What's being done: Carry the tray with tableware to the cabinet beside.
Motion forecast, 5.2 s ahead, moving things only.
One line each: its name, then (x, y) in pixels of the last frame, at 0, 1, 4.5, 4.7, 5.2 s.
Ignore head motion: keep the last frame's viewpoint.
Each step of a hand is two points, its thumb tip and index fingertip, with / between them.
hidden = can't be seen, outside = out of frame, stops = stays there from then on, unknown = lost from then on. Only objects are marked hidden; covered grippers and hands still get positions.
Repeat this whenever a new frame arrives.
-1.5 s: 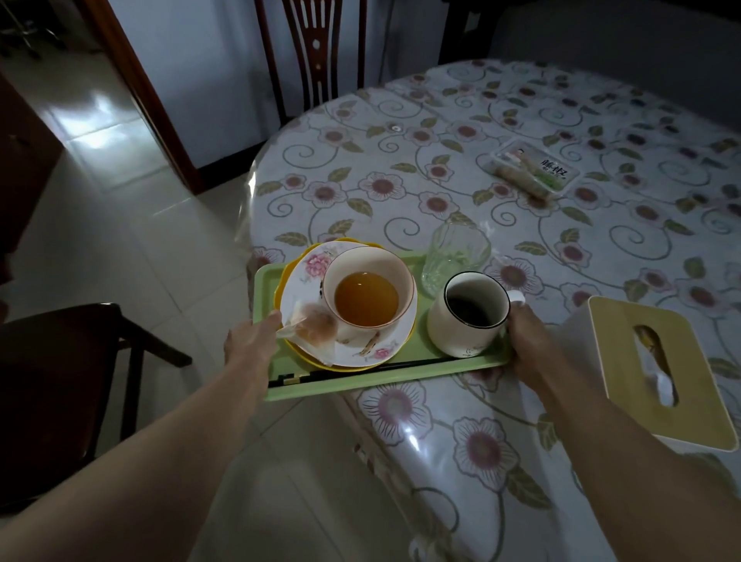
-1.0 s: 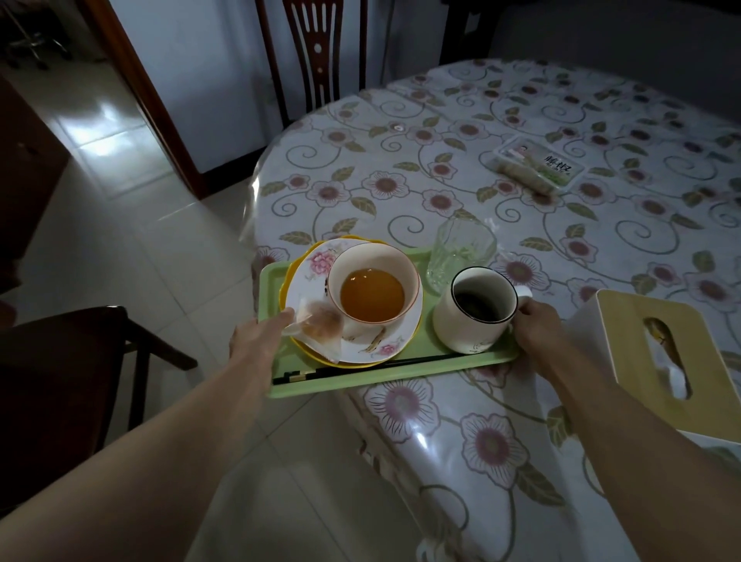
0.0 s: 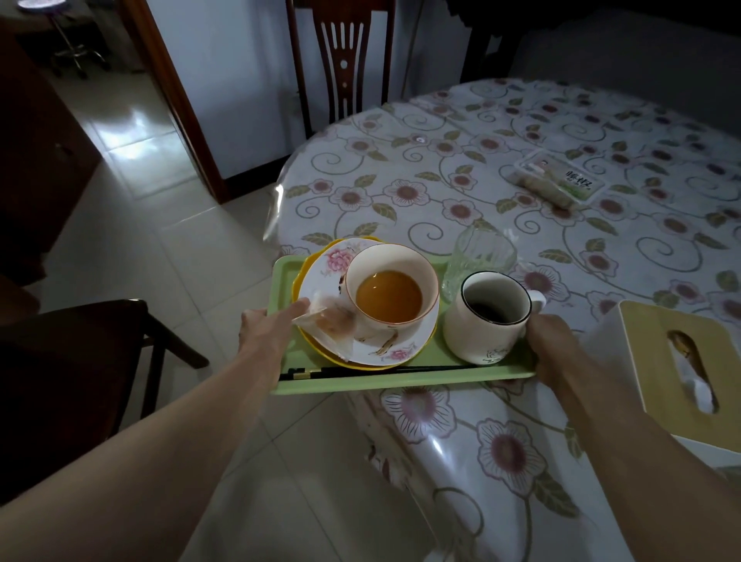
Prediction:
green tray with tableware: (404, 323) (232, 262) hidden hidden hidden
left hand: (306, 295)/(285, 314) (62, 271)/(72, 309) unknown
right hand: (522, 306)/(512, 322) (394, 154)/(387, 193) unknown

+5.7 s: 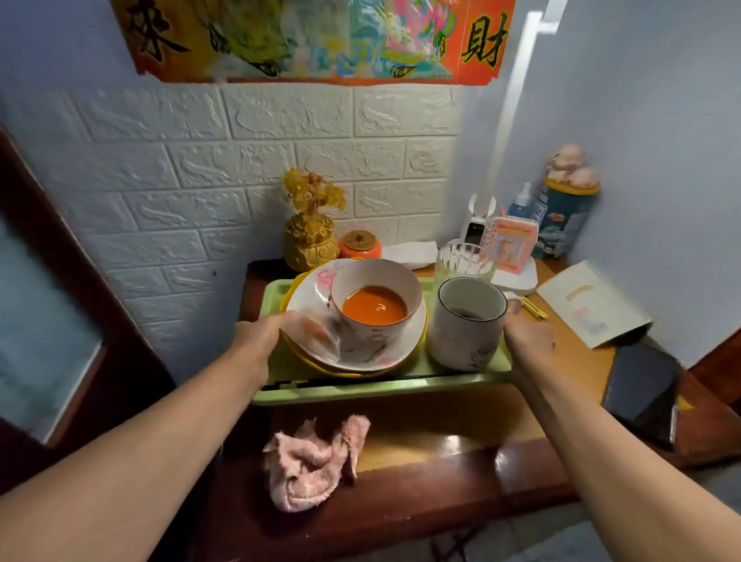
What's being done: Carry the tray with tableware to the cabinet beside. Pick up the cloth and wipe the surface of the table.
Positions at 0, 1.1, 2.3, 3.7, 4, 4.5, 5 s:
pink cloth: (313, 462) (313, 462) (313, 462) outside outside hidden hidden
left hand: (305, 318)/(275, 323) (306, 323)/(273, 341) (277, 380)/(242, 359) outside outside unknown
right hand: (513, 298)/(526, 325) (500, 316)/(491, 345) (443, 378)/(475, 347) outside outside unknown

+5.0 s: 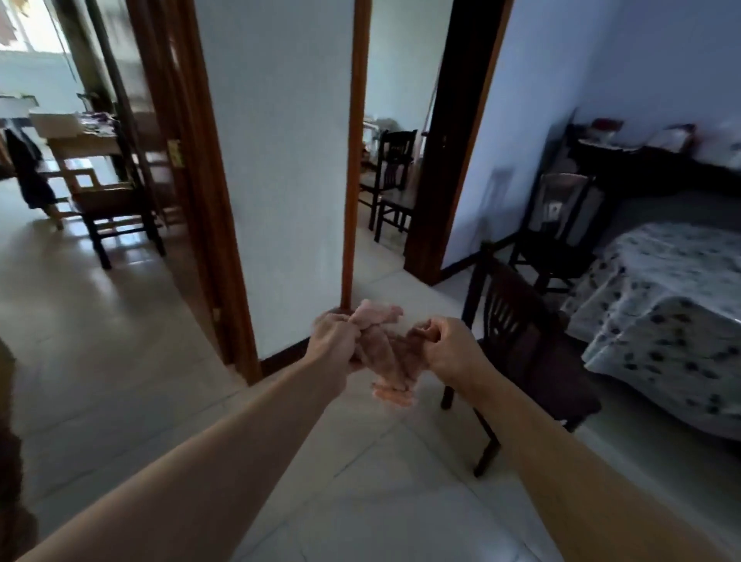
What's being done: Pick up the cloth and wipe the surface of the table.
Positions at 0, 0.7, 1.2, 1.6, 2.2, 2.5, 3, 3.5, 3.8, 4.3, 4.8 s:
pink cloth: (386, 350) (711, 374) outside outside outside outside outside (723, 259) (708, 254) (690, 251) (656, 246)
left hand: (351, 339)/(372, 328) (669, 346)/(647, 344) outside outside outside outside outside (693, 240)/(688, 237) (669, 239)/(670, 236) (646, 239)/(652, 236) (644, 240)/(650, 234)
right hand: (410, 340)/(409, 346) outside outside outside outside outside outside (738, 247)/(728, 241) (725, 245)/(716, 239) (696, 251)/(700, 241) (668, 241)/(662, 236)

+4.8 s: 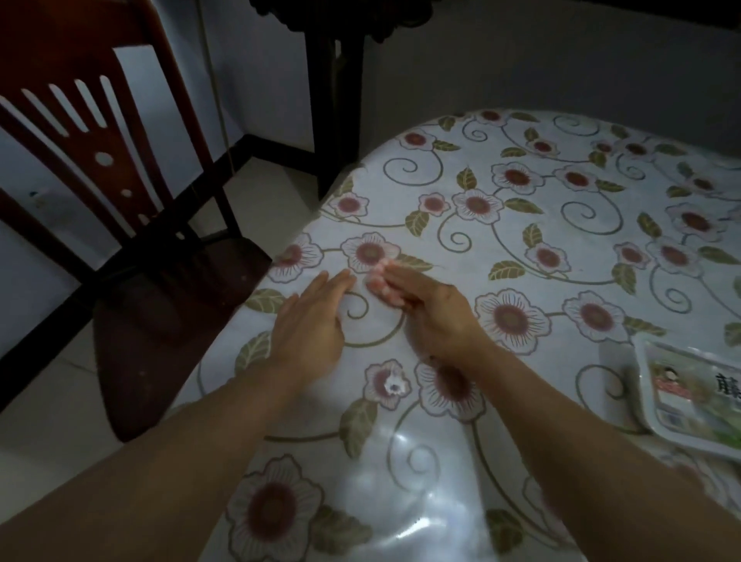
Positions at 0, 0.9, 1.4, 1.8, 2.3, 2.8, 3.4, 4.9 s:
pink cloth: (386, 287) (374, 419) (353, 386) (396, 328) (341, 262) (293, 486) (290, 392) (548, 275)
left hand: (330, 307)/(348, 264) (302, 347)/(335, 305) (300, 353)/(333, 307) (276, 368)/(286, 308) (249, 363)/(253, 289) (244, 361)/(267, 294) (260, 362)/(269, 298) (458, 375)/(463, 323)
right hand: (407, 295)/(388, 268) (394, 445)/(380, 413) (379, 380)/(373, 389) (414, 327)/(407, 316) (354, 275)/(343, 242) (332, 472)/(298, 466) (300, 407)/(290, 388) (538, 310)/(560, 267)

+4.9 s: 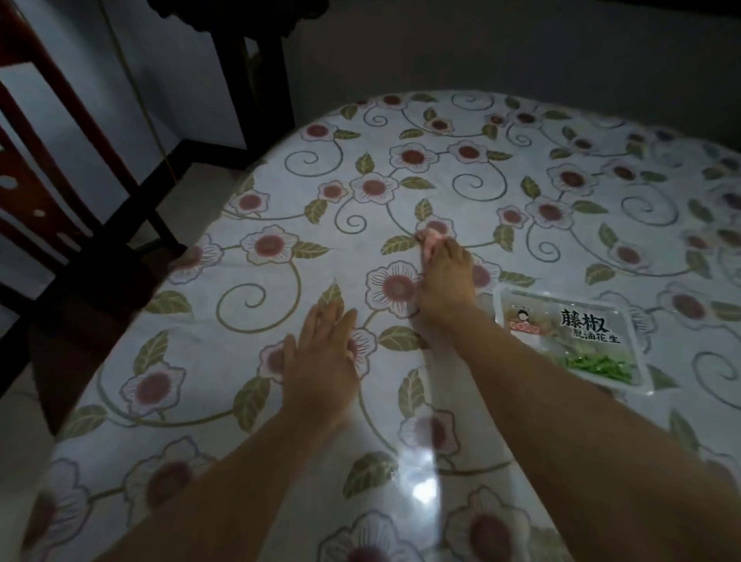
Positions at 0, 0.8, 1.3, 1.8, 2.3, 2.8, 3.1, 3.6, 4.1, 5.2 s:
pink cloth: (432, 243) (631, 462) outside outside outside outside (431, 389) (286, 503) outside outside
left hand: (346, 341)/(350, 296) (421, 435)/(445, 384) (427, 445)/(452, 386) (465, 503)/(498, 442) (395, 499)/(429, 434) (324, 478)/(361, 417) (235, 494)/(252, 431) (117, 561)/(139, 472) outside/(121, 474) outside
right hand: (426, 275)/(441, 234) (675, 517)/(658, 459) outside outside outside outside (454, 439)/(447, 375) (299, 544)/(275, 516) outside outside

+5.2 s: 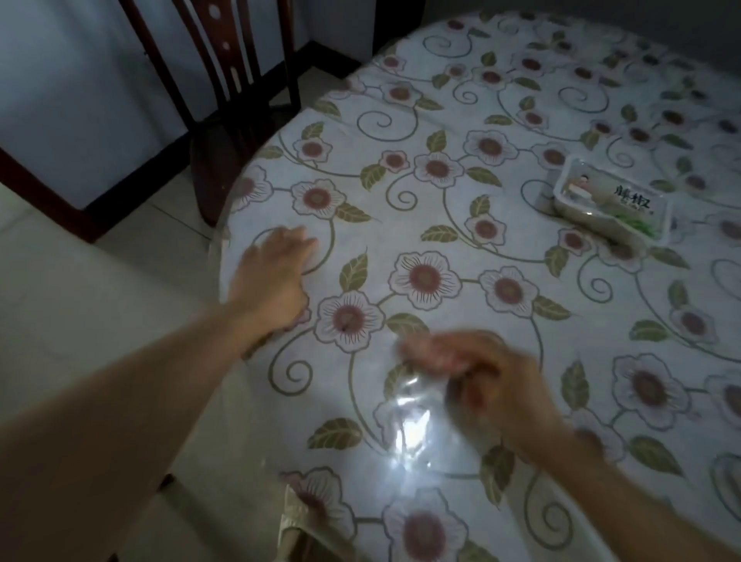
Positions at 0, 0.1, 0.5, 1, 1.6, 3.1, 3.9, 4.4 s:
pink cloth: (431, 353) (488, 277) (359, 446) (555, 383) (681, 464) outside outside (704, 478)
white tissue box with wooden lid: outside outside outside outside outside outside (594, 242) (594, 242)
left hand: (292, 276)/(313, 235) (322, 312)/(341, 258) (331, 322)/(345, 271) (422, 375)/(459, 327) (499, 426)/(530, 379) (678, 389)/(702, 331) (535, 346)/(561, 314) (602, 418)/(627, 369)
right hand: (460, 366)/(444, 356) (506, 301)/(491, 263) (388, 466)/(364, 442) (575, 425)/(562, 375) (705, 499)/(708, 446) outside (704, 385)/(687, 364) outside/(734, 474)

